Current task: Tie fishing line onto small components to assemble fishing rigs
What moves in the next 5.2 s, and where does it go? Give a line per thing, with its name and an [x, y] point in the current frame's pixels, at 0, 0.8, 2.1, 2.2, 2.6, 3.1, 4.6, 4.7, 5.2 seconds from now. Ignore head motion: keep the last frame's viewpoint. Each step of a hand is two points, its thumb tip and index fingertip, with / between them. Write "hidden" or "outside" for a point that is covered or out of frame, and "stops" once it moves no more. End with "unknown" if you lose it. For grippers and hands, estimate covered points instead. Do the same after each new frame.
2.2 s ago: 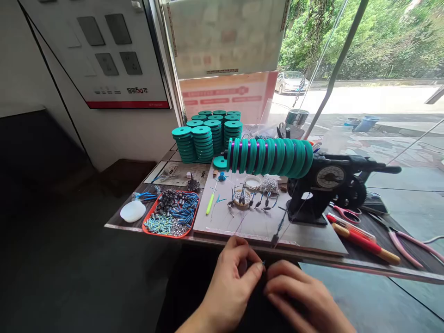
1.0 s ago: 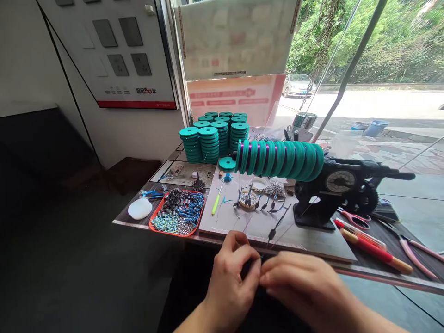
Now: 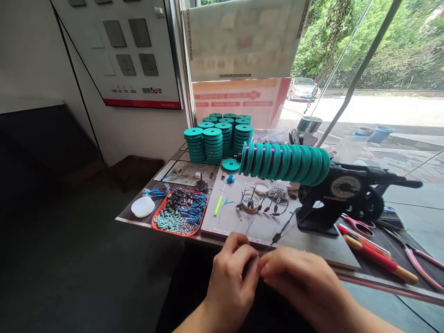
fishing line rig with dark sinker and swivel: [264, 253] [264, 253] [252, 248] [249, 245] [262, 248] [265, 253] [244, 249] [248, 250] [265, 254]
left hand: [255, 258]/[262, 266] [263, 262]/[257, 260] [249, 257]/[260, 259] [246, 257]/[259, 252] [258, 261]/[253, 258] [255, 261]/[263, 269] [247, 258]/[256, 252] [251, 262]/[263, 257] [260, 259]/[263, 271]
right hand: [268, 274]/[267, 288] [277, 293]/[257, 290] [254, 249]/[256, 263] [243, 233]/[247, 244] [277, 272]/[260, 272] [264, 281]/[261, 295] [241, 238]/[245, 246] [237, 237]/[238, 243] [273, 280]/[269, 272]

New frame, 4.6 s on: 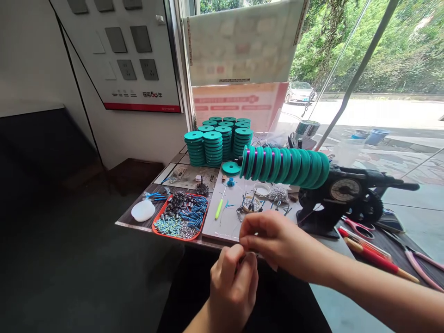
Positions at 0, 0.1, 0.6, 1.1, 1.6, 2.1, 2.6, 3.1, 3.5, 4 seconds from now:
fishing line rig with dark sinker and swivel: [246, 252] [250, 252] [267, 256] [256, 258] [263, 258] [271, 259] [275, 262] [284, 265] [294, 272] [292, 270]
left hand: [249, 261]/[258, 255] [253, 265]/[265, 260] [262, 262]/[266, 274] [256, 267]/[266, 271] [254, 264]/[268, 266] [266, 269]/[258, 264] [271, 276]/[264, 278] [276, 284]/[280, 293] [293, 293]/[293, 296] [297, 296]/[293, 298]
right hand: [243, 241]/[247, 249] [239, 240]/[240, 246] [275, 283]/[271, 275] [264, 264]/[264, 281] [244, 240]/[248, 250] [283, 293]/[263, 286] [268, 279]/[267, 286] [287, 297]/[286, 307] [312, 290]/[290, 283] [311, 300]/[282, 288]

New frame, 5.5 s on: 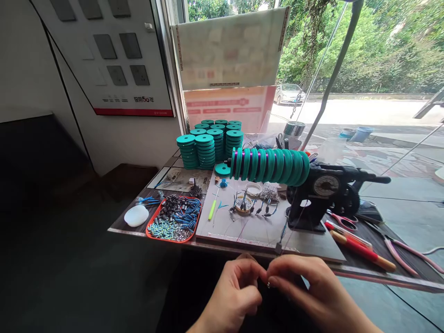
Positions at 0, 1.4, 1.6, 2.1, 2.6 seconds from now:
left hand: [256, 302]/[267, 285] [262, 288]/[266, 281] [258, 288]/[267, 281] [264, 281]/[270, 281] [275, 269]/[270, 277]
right hand: [267, 279]/[267, 286] [266, 290]/[267, 302] [266, 290]/[266, 302] [285, 259]/[291, 271] [265, 290]/[265, 284]

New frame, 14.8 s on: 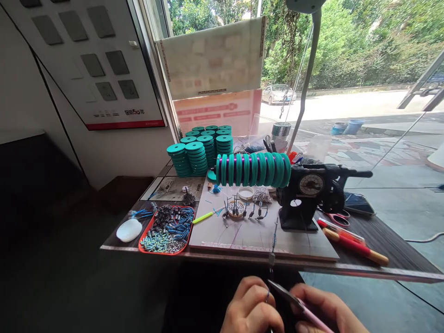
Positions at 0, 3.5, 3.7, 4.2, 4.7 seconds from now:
fishing line rig with dark sinker and swivel: [271, 272] [270, 273] [266, 268] [257, 257] [256, 254]
wooden stick with red grip: [354, 246] [310, 278] [275, 274] [282, 258] [280, 253]
left hand: outside [286, 322]/outside [282, 298]/[274, 315] [253, 285]/[254, 292] [246, 262]/[253, 271]

